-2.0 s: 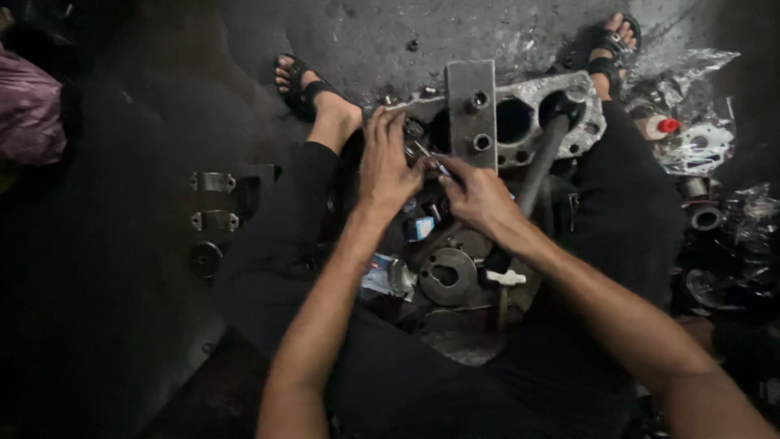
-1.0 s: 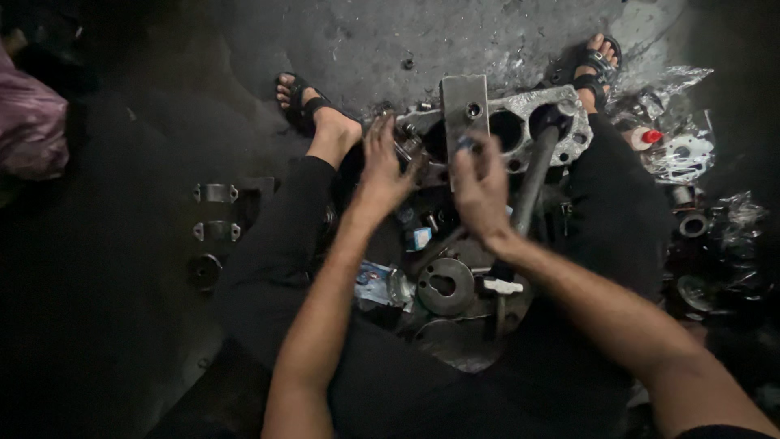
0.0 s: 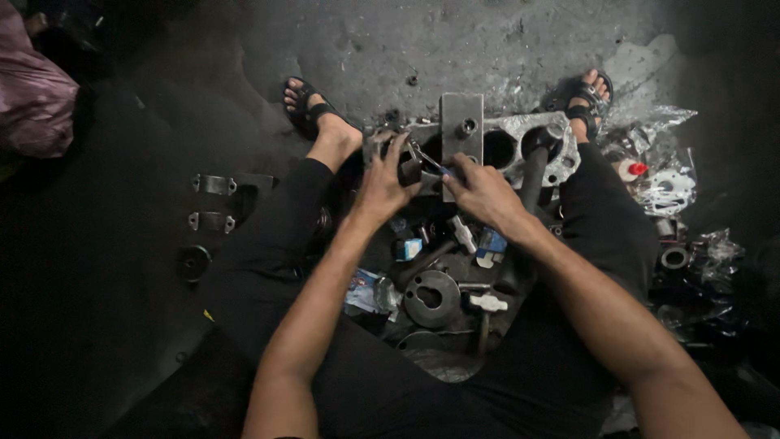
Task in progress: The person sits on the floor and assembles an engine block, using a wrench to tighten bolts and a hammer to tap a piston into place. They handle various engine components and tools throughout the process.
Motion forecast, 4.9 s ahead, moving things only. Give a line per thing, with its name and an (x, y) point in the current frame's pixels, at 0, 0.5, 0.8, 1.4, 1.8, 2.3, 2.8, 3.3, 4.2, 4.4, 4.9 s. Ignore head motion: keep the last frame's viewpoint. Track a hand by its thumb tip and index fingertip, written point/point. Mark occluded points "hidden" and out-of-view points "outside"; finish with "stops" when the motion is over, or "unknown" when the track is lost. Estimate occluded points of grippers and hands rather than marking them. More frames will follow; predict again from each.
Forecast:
left hand: (420, 187)/(403, 129) (421, 188)/(382, 138) (422, 186)/(383, 130) (415, 187)/(406, 140) (426, 183)/(410, 133) (423, 177)/(397, 129) (417, 184)/(395, 126) (430, 185)/(400, 119) (414, 168)/(396, 123) (423, 169)/(394, 125) (418, 164)/(396, 121)
right hand: (445, 178)/(448, 163) (438, 186)/(438, 172) (439, 177)/(440, 164) (443, 179)/(445, 165) (455, 172)/(462, 152) (449, 181)/(453, 162) (458, 174)/(459, 158) (439, 186)/(440, 168) (431, 185)/(429, 165) stops

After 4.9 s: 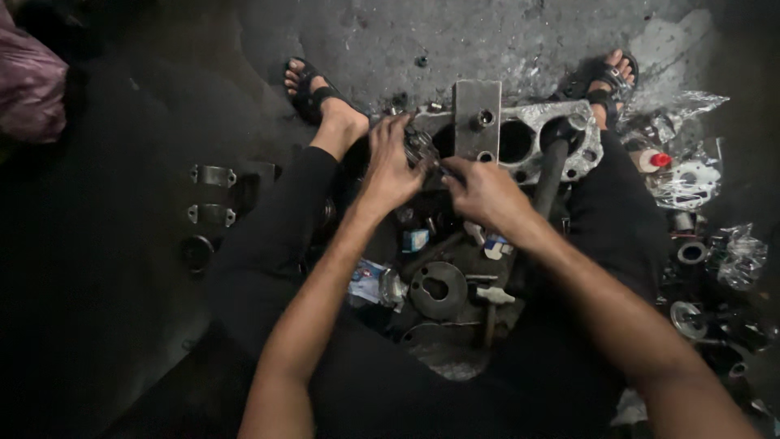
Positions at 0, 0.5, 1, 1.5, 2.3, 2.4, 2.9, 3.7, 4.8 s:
blue-handled screwdriver: (442, 169) (448, 185) (453, 183) (456, 176) (450, 172) (450, 171) (455, 168) (439, 178) (435, 172)
left hand: (429, 163)/(406, 116) (438, 173)/(409, 122) (418, 187)/(400, 113) (423, 179)/(410, 106) (440, 169)/(420, 113) (438, 162)/(419, 112) (452, 163)/(433, 115) (429, 179)/(397, 119) (423, 168)/(408, 118)
right hand: (446, 182)/(444, 163) (450, 197)/(456, 182) (456, 192)/(456, 176) (457, 185)/(460, 169) (451, 181)/(452, 166) (453, 182)/(453, 168) (462, 182)/(460, 169) (447, 192)/(442, 176) (444, 190)/(441, 166)

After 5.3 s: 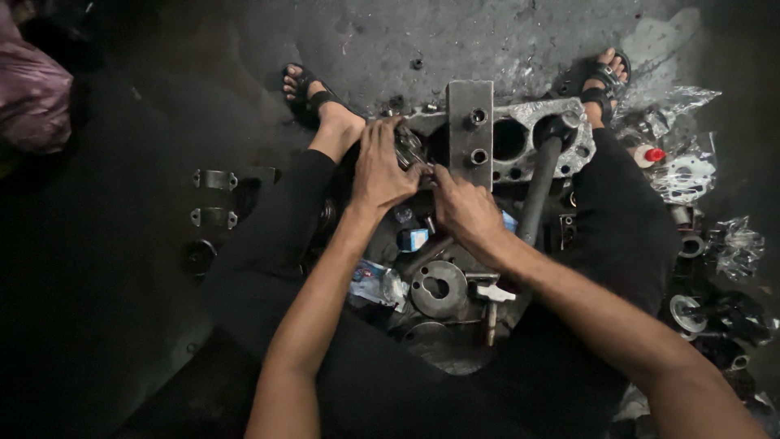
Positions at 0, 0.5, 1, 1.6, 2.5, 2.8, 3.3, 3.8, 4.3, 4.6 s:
blue-handled screwdriver: (429, 169) (429, 172) (430, 171) (434, 180) (434, 164) (433, 168) (441, 155) (447, 160) (433, 168) (428, 165)
left hand: (422, 167)/(397, 117) (424, 170)/(393, 109) (423, 167)/(396, 111) (429, 176)/(396, 108) (421, 156)/(395, 109) (428, 163)/(394, 107) (417, 185)/(390, 108) (435, 179)/(405, 117) (427, 171)/(398, 112) (427, 161)/(392, 110)
right hand: (441, 193)/(440, 167) (433, 186)/(431, 171) (434, 186)/(431, 171) (434, 192)/(433, 173) (434, 172)/(435, 161) (431, 176)/(434, 166) (442, 165)/(445, 155) (447, 169)/(449, 160) (436, 177)/(435, 164) (431, 176)/(433, 160)

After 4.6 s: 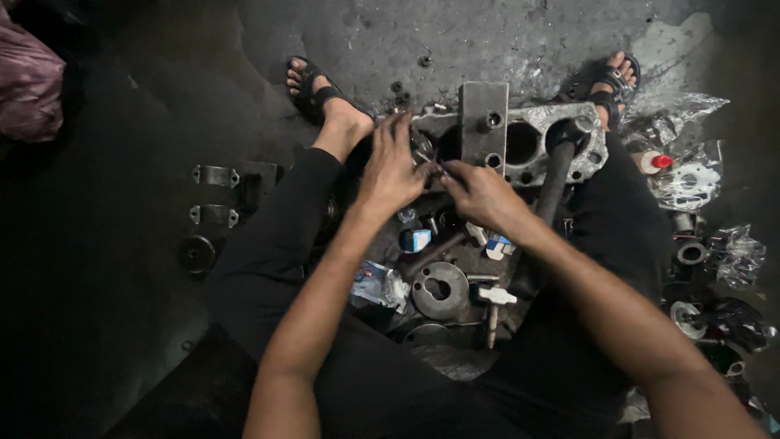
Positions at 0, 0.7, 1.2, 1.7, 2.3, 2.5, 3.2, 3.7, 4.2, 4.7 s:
blue-handled screwdriver: (440, 168) (443, 174) (476, 129) (457, 167) (441, 167) (441, 164) (441, 171) (443, 161) (439, 168) (442, 159)
left hand: (439, 163)/(404, 109) (435, 168)/(406, 108) (439, 191)/(403, 108) (440, 187)/(431, 118) (431, 158)/(408, 108) (428, 161)/(406, 105) (432, 168)/(406, 109) (433, 157)/(398, 106) (436, 171)/(402, 112) (433, 156)/(397, 109)
right hand: (444, 179)/(445, 163) (444, 181)/(445, 166) (470, 143)/(468, 140) (456, 172)/(465, 158) (440, 174)/(441, 162) (439, 174)/(442, 164) (441, 180)/(445, 170) (443, 169)/(448, 155) (441, 175)/(445, 168) (446, 169)/(449, 160)

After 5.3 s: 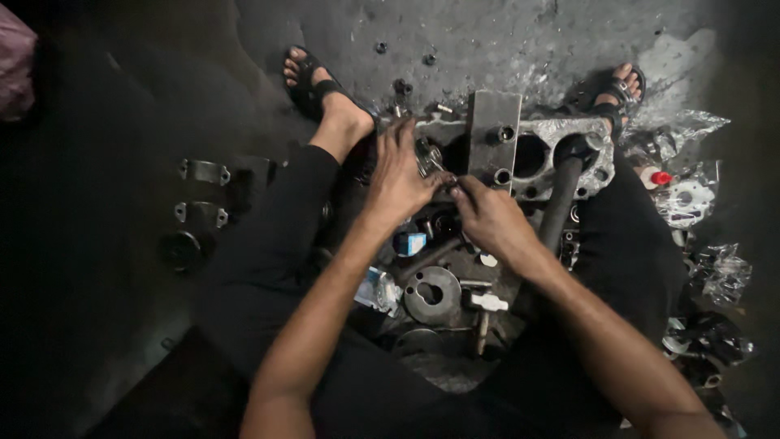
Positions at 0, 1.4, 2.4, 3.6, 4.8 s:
round metal clutch assembly: (423, 156) (421, 153) (426, 152) (402, 137) (425, 161)
blue-handled screwdriver: (451, 179) (447, 172) (445, 177) hidden (461, 149)
left hand: (448, 175)/(410, 117) (439, 169)/(409, 115) (453, 164)/(398, 101) (435, 143)/(399, 102) (420, 181)/(421, 118)
right hand: (455, 192)/(459, 183) (445, 178)/(449, 174) (451, 190)/(461, 181) (448, 174)/(452, 166) (442, 170)/(456, 146)

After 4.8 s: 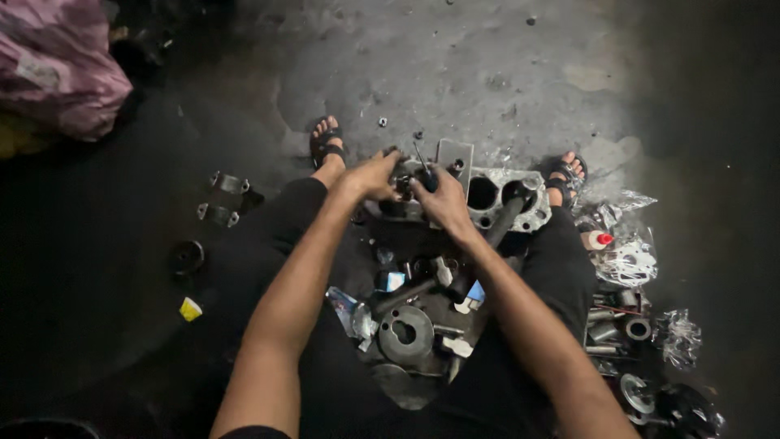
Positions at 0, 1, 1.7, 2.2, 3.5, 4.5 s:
round metal clutch assembly: (401, 183) (396, 181) (401, 187) (401, 152) (484, 68) (460, 172)
blue-handled screwdriver: (427, 172) (414, 176) (449, 187) hidden hidden hidden
left hand: (397, 201)/(401, 155) (387, 199)/(393, 161) (393, 217)/(392, 163) (420, 176)/(388, 116) (480, 103)/(465, 69) (467, 217)/(476, 142)
right hand: (411, 184)/(424, 172) (396, 188)/(409, 172) (435, 190)/(439, 195) (630, 233)/(631, 220) (700, 265)/(759, 258) (516, 192)/(532, 176)

